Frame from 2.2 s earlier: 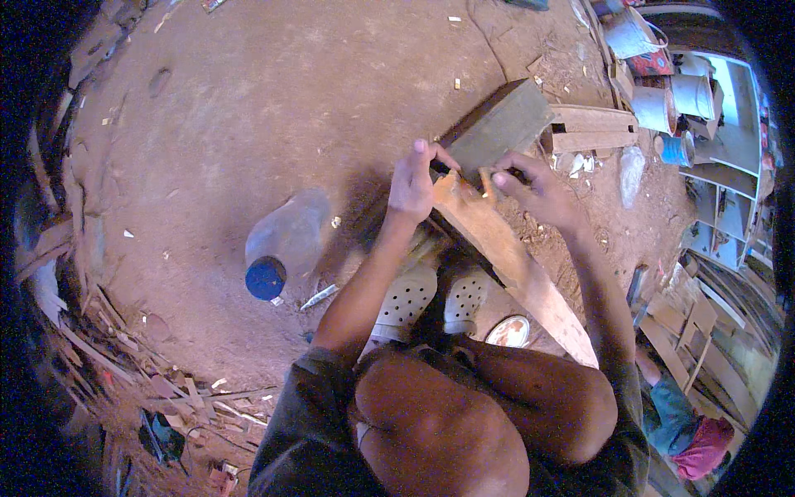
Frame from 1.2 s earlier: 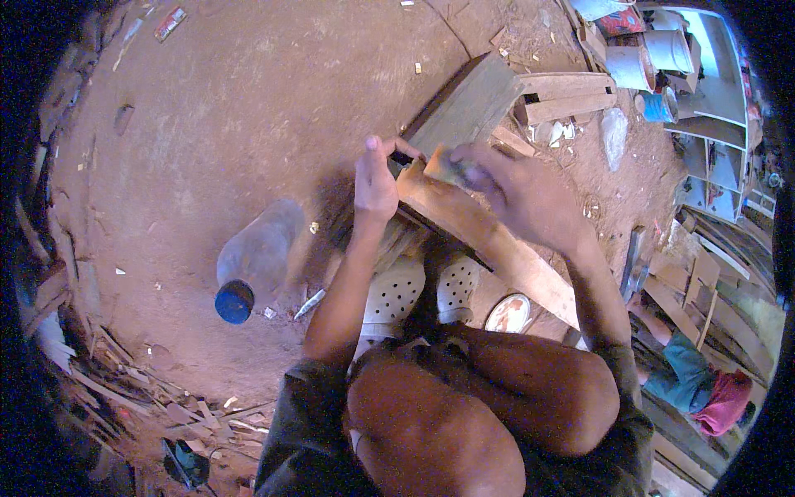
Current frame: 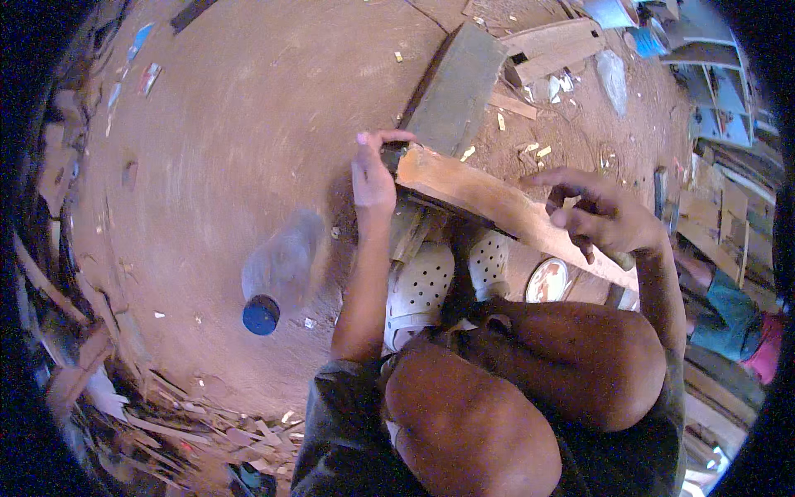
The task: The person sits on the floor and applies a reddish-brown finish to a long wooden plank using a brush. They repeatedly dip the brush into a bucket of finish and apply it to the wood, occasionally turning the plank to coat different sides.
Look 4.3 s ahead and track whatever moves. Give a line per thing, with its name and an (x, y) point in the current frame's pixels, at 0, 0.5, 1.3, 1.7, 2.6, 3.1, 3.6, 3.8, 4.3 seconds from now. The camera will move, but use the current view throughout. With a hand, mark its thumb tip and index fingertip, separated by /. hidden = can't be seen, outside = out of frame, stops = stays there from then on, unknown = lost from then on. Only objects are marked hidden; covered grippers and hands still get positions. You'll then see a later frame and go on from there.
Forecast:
long curved wooden plank: (528, 217) (533, 214) (523, 202) (526, 204) (604, 256) (600, 256) (618, 269) stops
putty knife: (584, 224) (581, 223) (575, 221) (580, 219) (630, 330) (613, 349) (560, 369) (553, 360) (532, 353)
left hand: (358, 131)/(407, 139) (318, 152)/(348, 132) (411, 129)/(420, 125) (401, 134)/(414, 128) (587, 275)/(602, 236) (589, 258)/(606, 233) (606, 325)/(611, 312) (584, 336)/(589, 321) (568, 344)/(573, 326)
right hand: (556, 221)/(531, 188) (599, 205)/(572, 209) (591, 203)/(569, 198) (596, 203)/(571, 199) (648, 331)/(641, 319) (622, 347)/(616, 339) (559, 378)/(558, 370) (549, 368)/(547, 365) (534, 356)/(527, 359)

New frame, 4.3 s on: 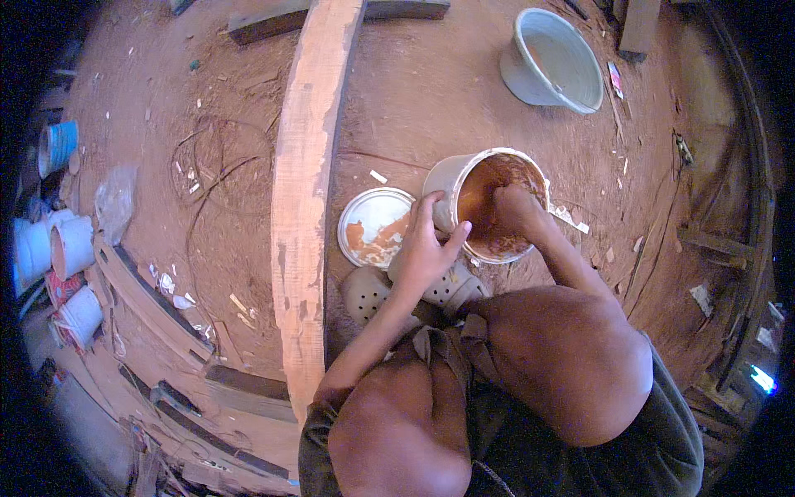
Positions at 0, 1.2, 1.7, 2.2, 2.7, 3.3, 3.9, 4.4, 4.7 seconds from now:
putty knife: (493, 205) (460, 124) (407, 115) (414, 109) (421, 120) (414, 105) (421, 120) (442, 113) (467, 117)
white bucket of reddish-brown finish: (491, 205) (439, 121) (423, 107) (424, 106) (419, 108) (420, 107) (426, 108) (419, 111) (419, 111)
left hand: (465, 224)/(438, 194) (411, 146)/(389, 110) (395, 135)/(364, 111) (393, 139)/(363, 114) (387, 137)/(358, 113) (391, 137)/(367, 113) (397, 144)/(361, 122) (332, 188)/(295, 141) (271, 146)/(247, 112)
right hand: (498, 207)/(501, 210) (467, 126)/(467, 121) (411, 125)/(421, 121) (421, 114)/(422, 113) (413, 115)/(419, 129) (415, 109)/(425, 111) (418, 122)/(420, 136) (455, 108)/(452, 125) (494, 124)/(474, 111)

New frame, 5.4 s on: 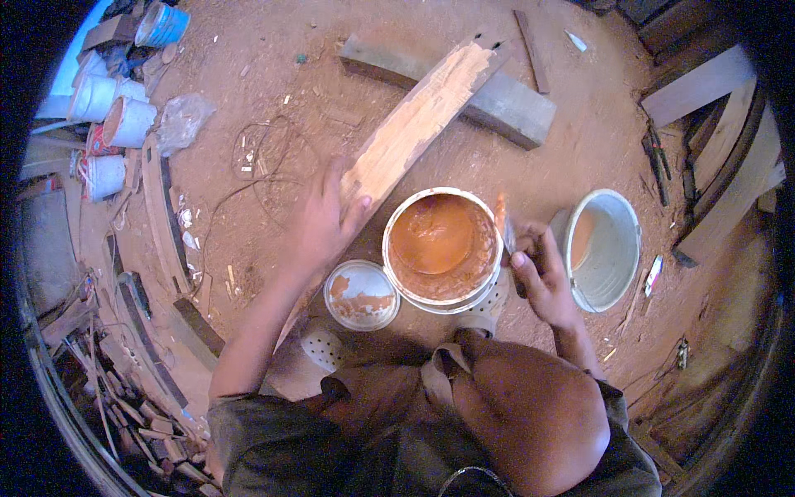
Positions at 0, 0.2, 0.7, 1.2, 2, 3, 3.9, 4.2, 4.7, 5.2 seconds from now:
long curved wooden plank: (350, 209) (361, 192) (362, 190) (355, 206) (353, 211) (350, 214) (350, 210) (349, 220) (349, 220) (343, 228)
putty knife: (509, 242) (547, 155) (499, 65) (529, 63) (518, 46) (504, 52) (522, 44) (504, 44) (512, 49) (517, 82)
left hand: (360, 197)/(337, 159) (376, 184)/(351, 146) (383, 173)/(357, 146) (389, 171)/(362, 143) (394, 168)/(365, 141) (394, 167)/(366, 141) (392, 166)/(363, 142) (394, 165)/(366, 140) (397, 166)/(367, 140) (390, 170)/(362, 152)
right hand: (515, 250)/(514, 244) (543, 156)/(539, 150) (509, 77)/(508, 57) (538, 71)/(536, 59) (532, 55)/(524, 46) (519, 60)/(515, 62) (528, 56)/(528, 50) (499, 44)/(504, 47) (517, 56)/(511, 52) (520, 92)/(520, 81)

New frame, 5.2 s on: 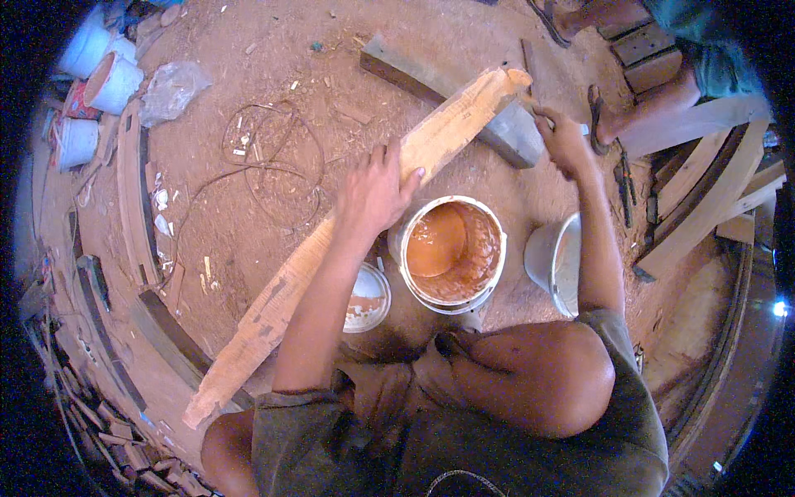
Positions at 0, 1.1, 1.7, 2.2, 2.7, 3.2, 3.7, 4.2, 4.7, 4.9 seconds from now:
putty knife: (537, 111) (536, 69) (525, 76) (527, 80) (534, 70) (521, 81) (526, 78) (538, 60) (525, 82) (537, 73)
left hand: (418, 170)/(391, 147) (432, 165)/(403, 133) stops
right hand: (539, 120)/(538, 109) (536, 69)/(543, 78) (542, 87)/(537, 72) (533, 92)/(531, 73) (546, 73)/(541, 67) (527, 84)/(521, 81) (531, 88)/(526, 71) (545, 69)/(539, 62) (534, 83)/(527, 83) (544, 79)/(536, 68)

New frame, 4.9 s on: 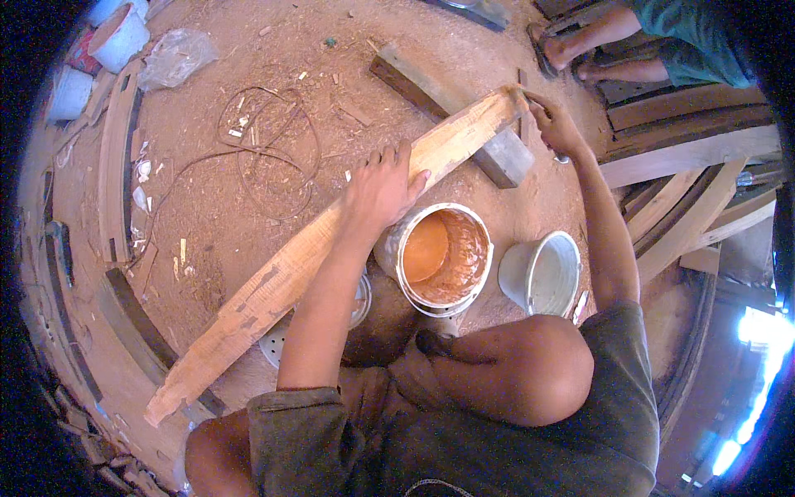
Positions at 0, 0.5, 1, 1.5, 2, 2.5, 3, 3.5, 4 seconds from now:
putty knife: (529, 102) (537, 102) (519, 102) (521, 108) (523, 98) (556, 119) (521, 109) (524, 100) (519, 108)
right hand: (535, 108)/(528, 97) (539, 106)/(534, 99) (519, 110)/(516, 106) (520, 115)/(522, 101) (525, 100)/(521, 96) (547, 111)/(542, 101) (522, 115)/(524, 102) (515, 96)/(513, 93) (524, 111)/(523, 103)

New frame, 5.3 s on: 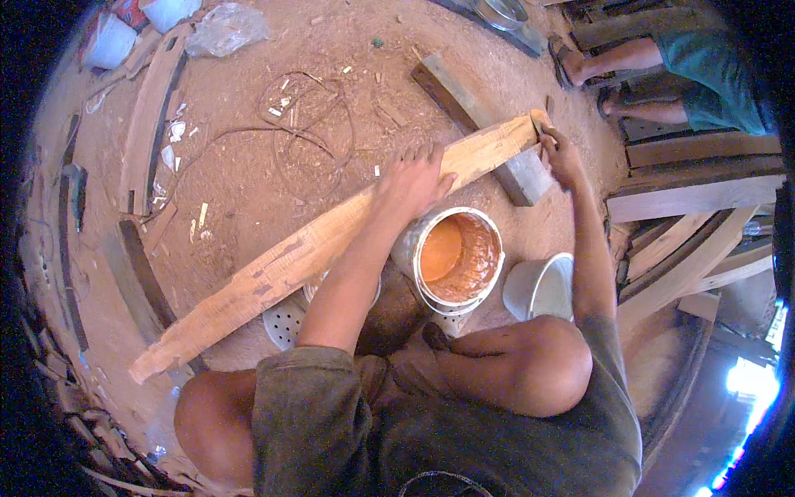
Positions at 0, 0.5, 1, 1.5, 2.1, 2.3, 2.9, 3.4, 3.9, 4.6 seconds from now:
long curved wooden plank: (348, 217) (351, 217) (343, 222) (373, 196) (391, 193) (389, 182) (525, 165) (512, 165) (519, 169) (486, 173)
putty knife: (542, 132) (549, 113) (528, 128) (573, 163) (564, 153) (575, 170) (571, 217) (550, 214) (551, 217) (523, 247)
left hand: (452, 175)/(433, 146) (452, 175)/(434, 145) (444, 177)/(425, 146) (435, 181)/(417, 152) (427, 185)/(407, 152) (427, 185)/(406, 150) (569, 113)/(541, 108) (553, 114)/(522, 116) (562, 118)/(528, 115) (506, 62)/(488, 73)
right hand: (545, 135)/(545, 126) (542, 113)/(545, 113) (531, 127)/(525, 125) (583, 150)/(565, 143) (568, 153)/(559, 153) (588, 157)/(576, 162) (583, 214)/(565, 211) (560, 210)/(546, 219) (561, 214)/(547, 224) (532, 253)/(514, 238)

